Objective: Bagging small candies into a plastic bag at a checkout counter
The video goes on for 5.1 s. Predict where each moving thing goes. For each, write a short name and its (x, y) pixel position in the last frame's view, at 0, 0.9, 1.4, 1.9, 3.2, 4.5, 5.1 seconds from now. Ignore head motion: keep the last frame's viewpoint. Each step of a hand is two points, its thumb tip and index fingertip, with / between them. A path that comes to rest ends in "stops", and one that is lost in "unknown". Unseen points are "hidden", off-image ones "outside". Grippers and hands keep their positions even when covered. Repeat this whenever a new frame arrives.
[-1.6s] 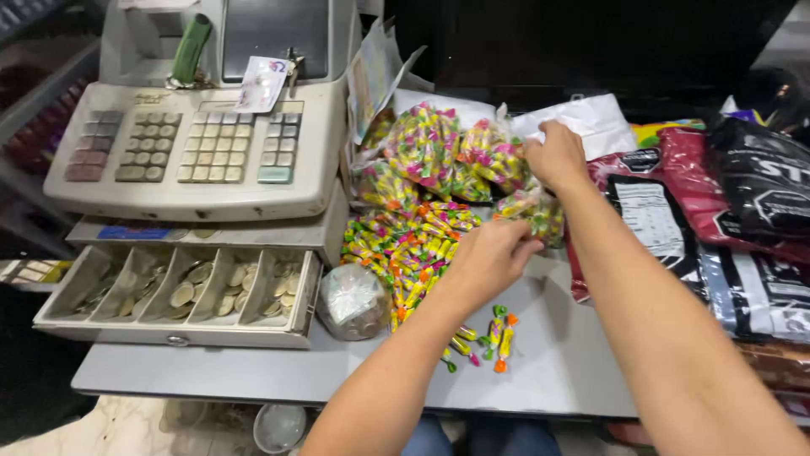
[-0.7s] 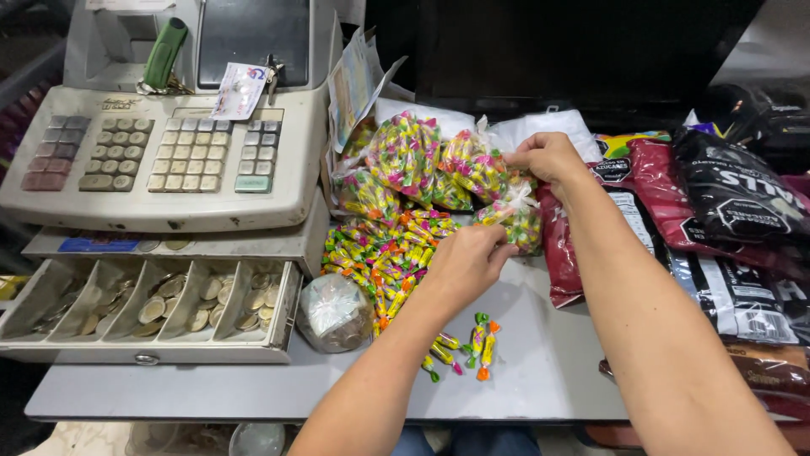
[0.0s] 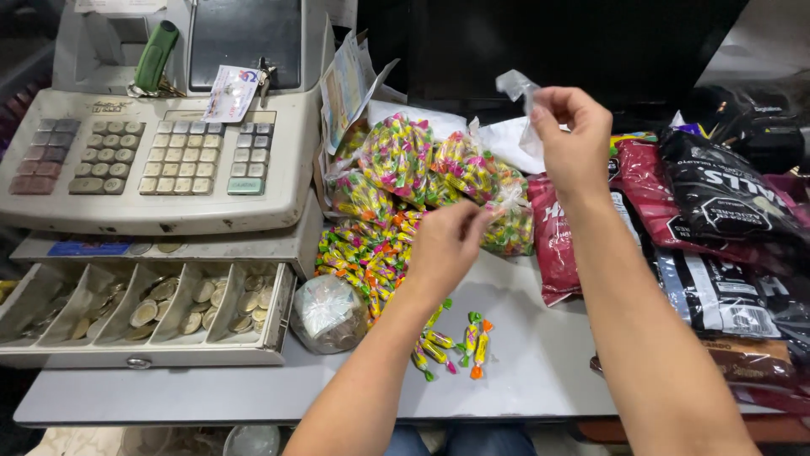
clear plastic bag: (525, 111) (447, 237) (457, 214) (453, 231) (463, 238) (420, 199) (435, 204)
left hand: (489, 217)/(484, 225) (444, 217)/(438, 208) (407, 210)/(393, 188) (408, 205)/(395, 189) (482, 237)/(455, 230) (374, 204)/(408, 194) (409, 201)/(414, 188)
right hand: (532, 112)/(534, 96) (476, 218)/(478, 203) (514, 192)/(526, 169) (493, 203)/(515, 179) (465, 217)/(493, 191) (446, 350)/(424, 348) (483, 296)/(473, 278)

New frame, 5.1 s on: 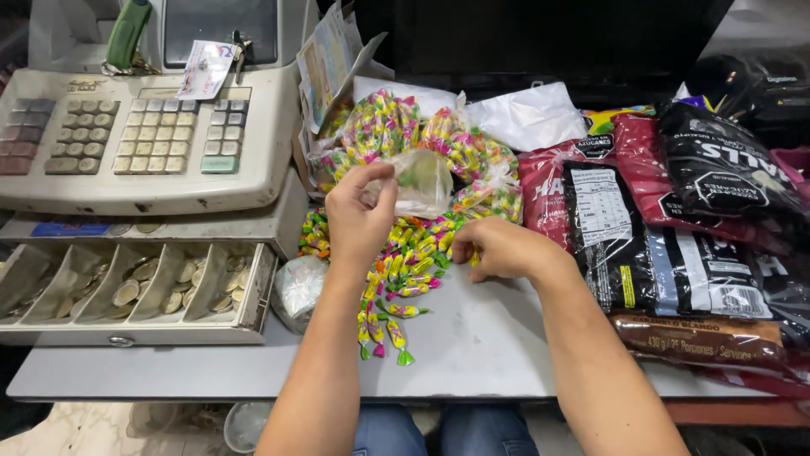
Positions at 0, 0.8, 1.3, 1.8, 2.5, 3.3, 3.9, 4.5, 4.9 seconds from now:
clear plastic bag: (415, 185) (411, 178) (422, 200) (424, 196) (421, 186) (417, 189) (403, 182) (421, 208) (405, 192)
yellow candy with orange ends: hidden (494, 161) (441, 200) hidden hidden hidden hidden hidden hidden
yellow candy with green ends: hidden hidden hidden hidden hidden hidden hidden (443, 206) (408, 193)
left hand: (389, 183)/(393, 169) (373, 191)/(390, 164) (417, 213)/(431, 167) (392, 194)/(396, 152) (409, 196)/(399, 146) (409, 196)/(400, 143) (393, 194)/(379, 134) (434, 220)/(432, 160) (403, 197)/(388, 141)
right hand: (470, 280)/(460, 262) (494, 167)/(497, 156) (443, 202)/(438, 191) (475, 201)/(467, 193) (457, 249)/(455, 247) (469, 210)/(474, 198) (455, 269)/(453, 251) (430, 207)/(434, 204) (453, 236)/(436, 212)

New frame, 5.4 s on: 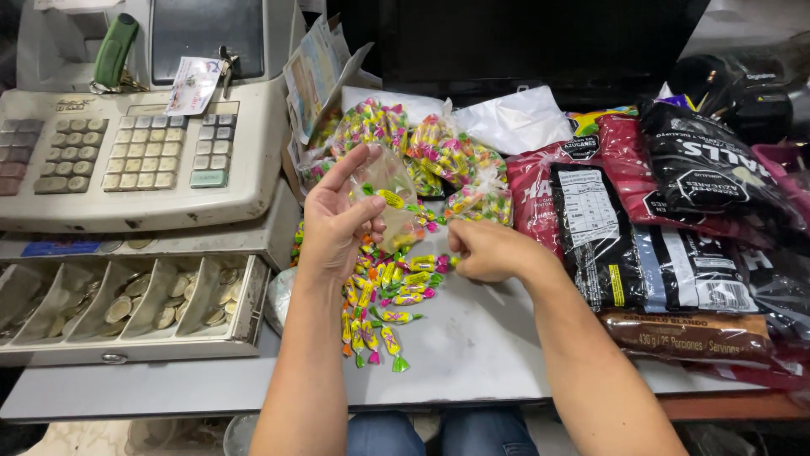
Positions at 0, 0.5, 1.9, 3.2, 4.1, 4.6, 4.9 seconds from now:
clear plastic bag: (386, 200) (398, 203) (405, 194) (389, 196) (394, 206) (398, 195) (409, 201)
yellow candy with pink ends: hidden hidden hidden (433, 249) (420, 252) (447, 192) (416, 218)
left hand: (385, 202)/(366, 149) (404, 216)/(392, 159) (386, 204)/(369, 147) (402, 209)/(384, 148) (404, 218)/(392, 158) (384, 207)/(371, 149) (407, 221)/(398, 158)
right hand: (465, 267)/(458, 253) (445, 226)/(413, 209) (450, 188)/(445, 179) (447, 191)/(453, 182) (432, 257)/(396, 216) (459, 208)/(440, 167) (447, 195)/(438, 182)

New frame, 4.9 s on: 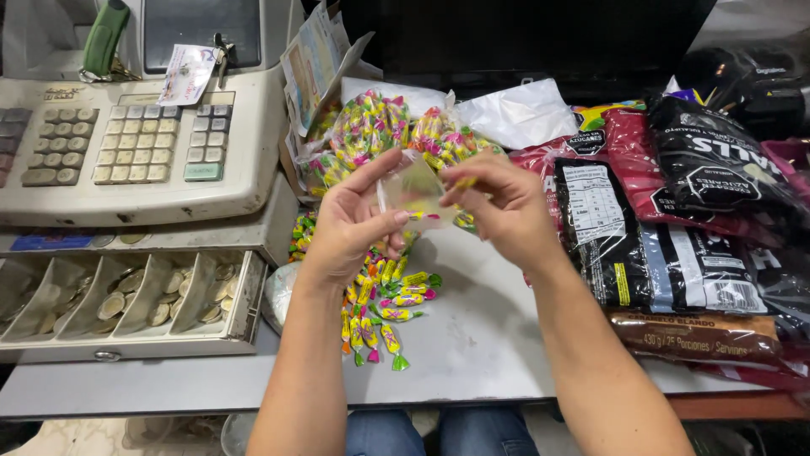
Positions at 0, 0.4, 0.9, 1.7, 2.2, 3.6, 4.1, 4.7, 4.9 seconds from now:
clear plastic bag: (410, 196) (412, 207) (393, 191) (382, 193) (370, 200) (371, 196) (377, 195) (365, 191) (359, 194)
yellow candy with pink ends: (418, 214) (417, 214) (467, 295) (467, 295) (467, 295) hidden hidden hidden hidden
left hand: (408, 218)/(399, 152) (422, 224)/(415, 164) (378, 191)/(366, 140) (358, 181)/(348, 129) (366, 188)/(355, 132) (352, 184)/(342, 128) (358, 189)/(349, 131) (341, 181)/(327, 126) (340, 183)/(325, 131)
right hand: (449, 190)/(440, 177) (445, 205)/(425, 191) (425, 185)/(418, 170) (421, 237)/(426, 233) (374, 178)/(367, 187) (409, 225)/(426, 215) (436, 196)/(441, 184) (414, 205)/(413, 191) (385, 224)/(360, 201)

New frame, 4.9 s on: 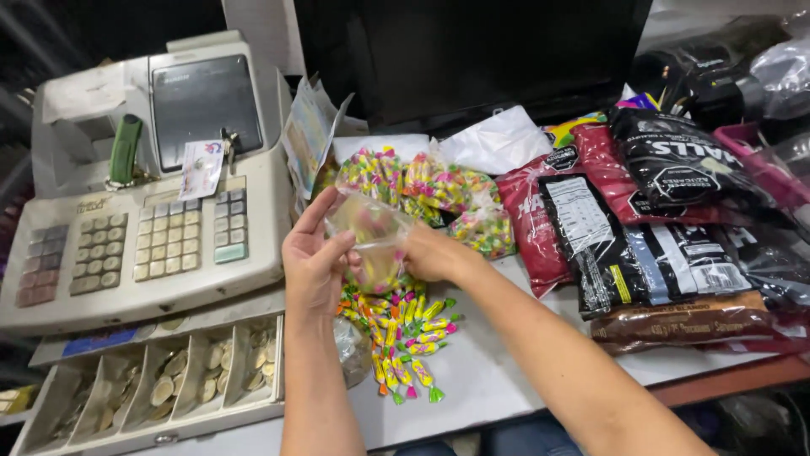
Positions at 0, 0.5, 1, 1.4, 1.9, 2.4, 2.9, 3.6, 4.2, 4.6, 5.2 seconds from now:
left hand: (354, 234)/(332, 192) (356, 236)/(335, 192) (358, 237)/(339, 193) (368, 238)/(346, 190) (363, 237)/(341, 190) (364, 237)/(342, 188) (366, 237)/(344, 190) stops
right hand: (396, 260)/(369, 243) (430, 244)/(426, 243) (424, 232)/(413, 229) (379, 218)/(376, 212) (411, 253)/(412, 244) (420, 218)/(420, 215) (410, 206)/(415, 195) (420, 186)/(413, 176) (416, 227)/(412, 214) (430, 252)/(427, 252) (374, 227)/(351, 203)

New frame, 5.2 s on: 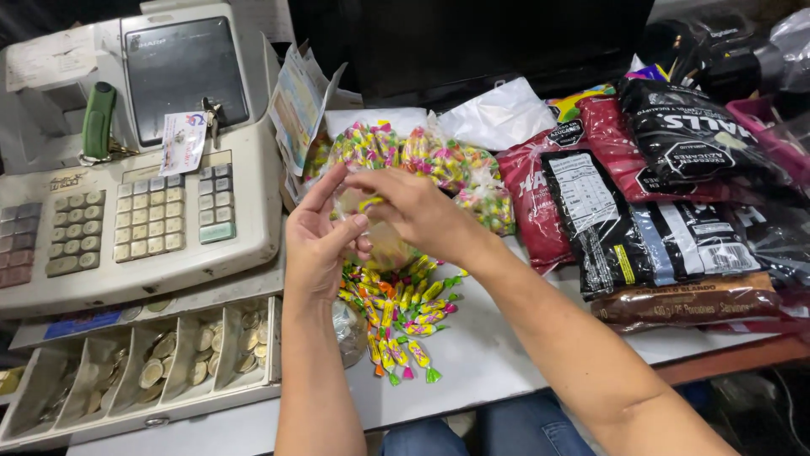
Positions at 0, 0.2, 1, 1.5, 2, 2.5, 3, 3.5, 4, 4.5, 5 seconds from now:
clear plastic bag: (377, 228) (375, 217) (374, 218) (377, 223) (304, 217) (337, 219) (386, 228) stops
left hand: (365, 218)/(342, 168) (362, 217)/(337, 168) (356, 215)/(331, 168) (360, 218)/(337, 168) (274, 232)/(230, 165) (313, 224)/(273, 158) (374, 223)/(355, 170) (370, 222)/(351, 169) (366, 221)/(346, 168) stops
right hand: (369, 207)/(344, 181) (396, 167)/(378, 155) (427, 229)/(423, 234) (375, 192)/(372, 187) (359, 285)/(345, 259) (399, 261)/(397, 263) (437, 169)/(426, 168) (391, 185)/(388, 173) (403, 233)/(408, 232) (374, 196)/(387, 188) (424, 269)/(420, 238)

